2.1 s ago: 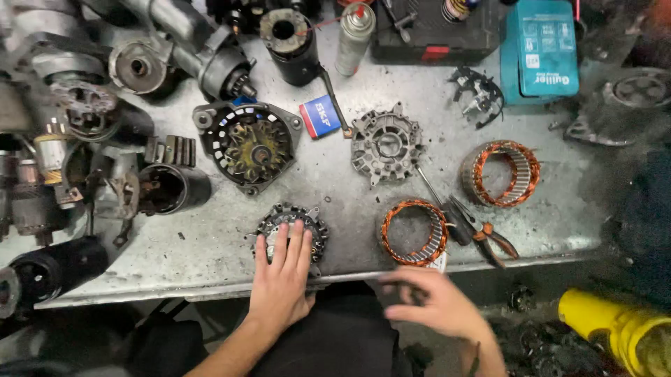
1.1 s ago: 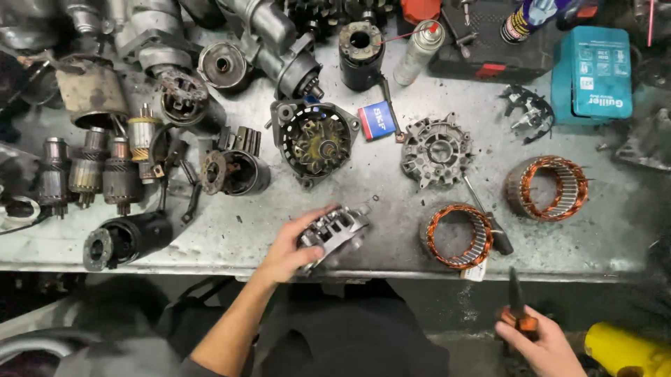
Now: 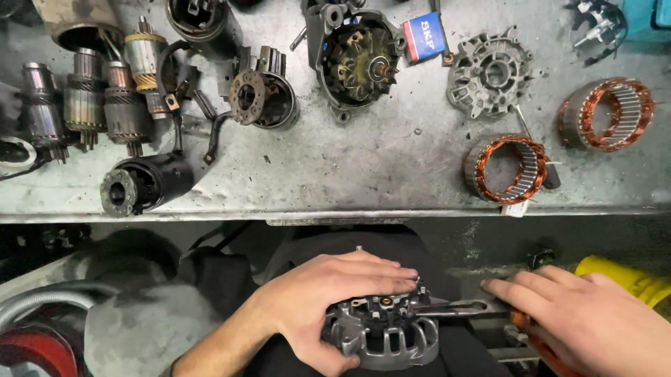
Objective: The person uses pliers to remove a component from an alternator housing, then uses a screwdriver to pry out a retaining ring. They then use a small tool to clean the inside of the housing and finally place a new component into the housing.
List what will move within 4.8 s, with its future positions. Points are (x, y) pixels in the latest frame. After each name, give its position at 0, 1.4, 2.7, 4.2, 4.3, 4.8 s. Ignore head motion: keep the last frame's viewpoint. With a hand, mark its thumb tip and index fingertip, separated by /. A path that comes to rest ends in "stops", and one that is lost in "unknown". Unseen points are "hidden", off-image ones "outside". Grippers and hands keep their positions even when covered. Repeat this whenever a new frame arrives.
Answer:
silver slotted alternator housing: (382, 327) (401, 326) (387, 341) (389, 345) (392, 347) (398, 346)
orange-handled needle-nose pliers: (493, 310) (513, 290) (466, 305) (493, 337) (495, 336) (494, 352)
white crescent-shaped rectifier plate: (375, 301) (400, 304) (382, 319) (387, 324) (389, 325) (396, 326)
left hand: (345, 359)/(399, 288) (359, 355)/(427, 291) (338, 373)/(404, 307) outside/(409, 307) outside/(416, 307) outside/(426, 308)
right hand: (534, 335)/(491, 282) (555, 313)/(508, 262) (491, 294)/(458, 278) (535, 355)/(494, 301) (533, 356)/(499, 306) outside/(505, 323)

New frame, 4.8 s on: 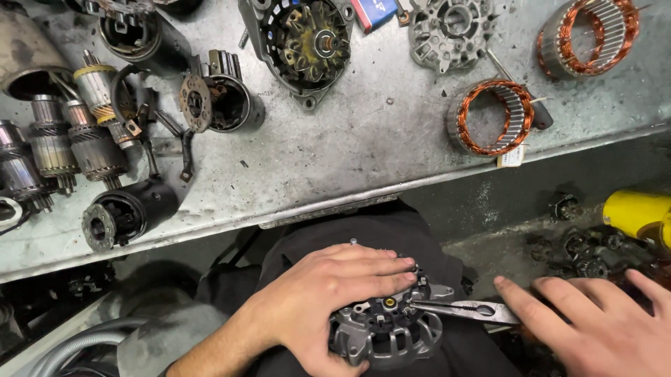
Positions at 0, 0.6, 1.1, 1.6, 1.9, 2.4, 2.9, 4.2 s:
silver slotted alternator housing: (386, 323) (386, 323) (383, 319) (365, 304) (361, 303) (357, 302) (356, 304) (350, 299)
orange-handled needle-nose pliers: (495, 312) (494, 326) (494, 320) (465, 267) (452, 262) (445, 258) (444, 255) (441, 252)
white crescent-shaped rectifier plate: (382, 303) (382, 304) (380, 300) (356, 277) (352, 276) (349, 276) (348, 277) (340, 265)
left hand: (356, 363)/(409, 279) (355, 361)/(408, 281) (353, 357)/(407, 276) (322, 333)/(377, 267) (319, 334)/(376, 267) (316, 332)/(374, 265) (314, 335)/(373, 267) (303, 325)/(366, 260)
right hand: (533, 338)/(507, 281) (555, 357)/(514, 313) (544, 356)/(504, 307) (518, 282)/(471, 242) (494, 271)/(448, 238) (484, 260)/(438, 233) (474, 252)/(438, 231) (469, 255)/(434, 232)

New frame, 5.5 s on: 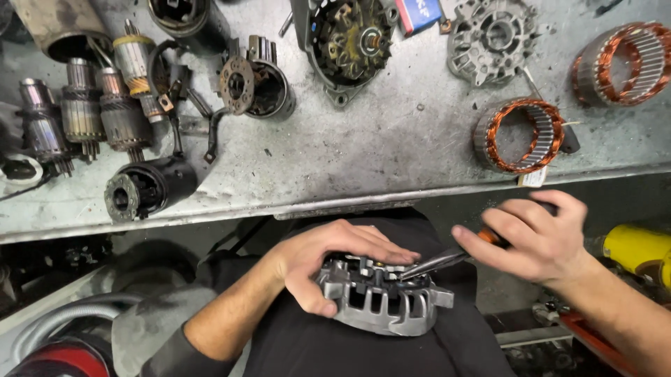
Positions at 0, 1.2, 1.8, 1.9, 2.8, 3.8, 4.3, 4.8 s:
silver slotted alternator housing: (380, 297) (390, 301) (344, 195) (342, 171) (379, 182) (363, 176) (381, 164) (380, 152)
orange-handled needle-nose pliers: (464, 252) (470, 267) (485, 168) (453, 160) (399, 133) stops
white crescent-shaped rectifier plate: (371, 263) (385, 274) hidden hidden (368, 184) (340, 186) (304, 177) hidden
left hand: (326, 316)/(395, 265) (343, 327)/(409, 267) (291, 215)/(345, 157) (314, 210)/(338, 140) (378, 241)/(381, 156) (353, 210)/(341, 165) (318, 192)/(304, 155) (300, 177)/(303, 145)
right hand: (485, 227)/(454, 231) (506, 275)/(464, 247) (481, 194)/(477, 157) (446, 185)/(452, 151) (409, 145)/(388, 142) (376, 202)/(388, 159) (390, 190)/(406, 160) (426, 154)/(404, 141)

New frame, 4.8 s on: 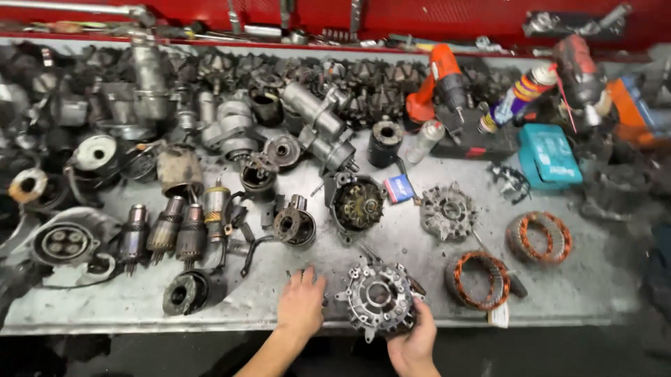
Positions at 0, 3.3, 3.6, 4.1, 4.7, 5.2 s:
silver slotted alternator housing: (380, 297) (341, 291) (358, 316) (379, 357) outside outside
thin yellow-handled tool: hidden (567, 61) (531, 230) (458, 324) (451, 357) (454, 351)
left hand: (313, 314)/(320, 286) (310, 302)/(334, 282) (315, 298)/(342, 274) (338, 317)/(363, 297) (358, 359)/(380, 342) (367, 374)/(401, 362)
right hand: (416, 301)/(398, 290) (559, 79)/(561, 72) (523, 242)/(531, 242) (464, 334)/(458, 318) (453, 362)/(470, 360) (457, 355)/(481, 353)

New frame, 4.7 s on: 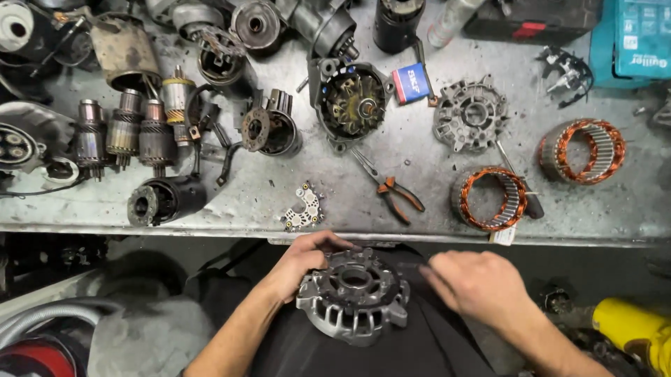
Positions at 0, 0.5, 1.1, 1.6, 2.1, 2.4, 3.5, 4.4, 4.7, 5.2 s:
silver slotted alternator housing: (354, 293) (368, 301) (363, 304) (356, 303) (356, 306) (354, 304) (344, 320) (324, 330) (327, 325) (322, 322)
thin yellow-handled tool: (425, 268) (427, 266) (416, 282) (406, 271) (402, 271) (403, 270) (396, 281) (379, 298) (384, 293) (369, 286)
left hand: (322, 265)/(351, 248) (331, 278)/(369, 269) (332, 276)/(364, 274) (337, 271)/(369, 280) (339, 271)/(370, 279) (339, 270)/(366, 278) (346, 358)/(361, 287) (343, 361)/(321, 313) (323, 353)/(344, 287) (296, 353)/(334, 298)
right hand: (425, 273)/(444, 274) (430, 270)/(457, 272) (419, 284)/(444, 279) (411, 275)/(439, 271) (408, 271)/(432, 265) (408, 272)/(422, 262) (404, 284)/(429, 282) (385, 298)/(406, 299) (390, 294)/(414, 290) (377, 286)/(406, 283)

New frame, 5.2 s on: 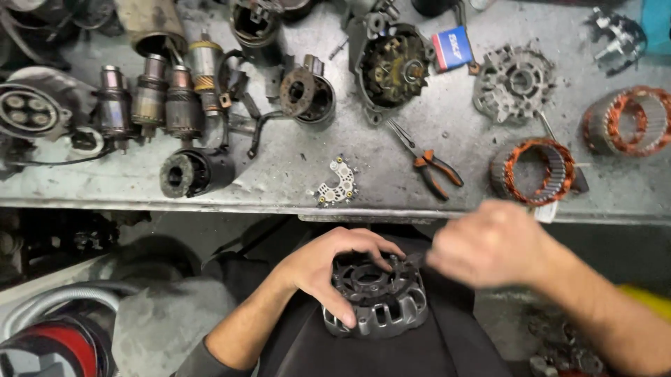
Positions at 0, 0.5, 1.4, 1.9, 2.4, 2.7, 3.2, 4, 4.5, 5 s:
silver slotted alternator housing: (375, 292) (365, 293) (369, 271) (384, 296) (394, 298) (370, 288) (367, 280) (367, 294) (369, 299) (370, 301)
thin yellow-handled tool: (421, 257) (405, 266) (441, 354) (398, 250) (407, 245) (412, 208) (433, 256) (399, 219) (405, 228) (428, 243)
left hand: (351, 323)/(385, 268) (333, 327)/(371, 272) (350, 285)/(347, 229) (369, 256)/(378, 238) (373, 256)/(382, 237) (352, 258)/(373, 229) (267, 252)/(369, 217) (355, 226)/(392, 230) (359, 233)/(398, 239) (360, 235)/(399, 249)
right hand: (430, 256)/(463, 252) (409, 269)/(447, 262) (400, 316)/(435, 316) (415, 262)/(409, 237) (412, 245)/(440, 243) (414, 217)/(423, 214) (413, 276)/(402, 265) (409, 212)/(422, 208) (410, 229)/(427, 216) (435, 248)/(445, 239)

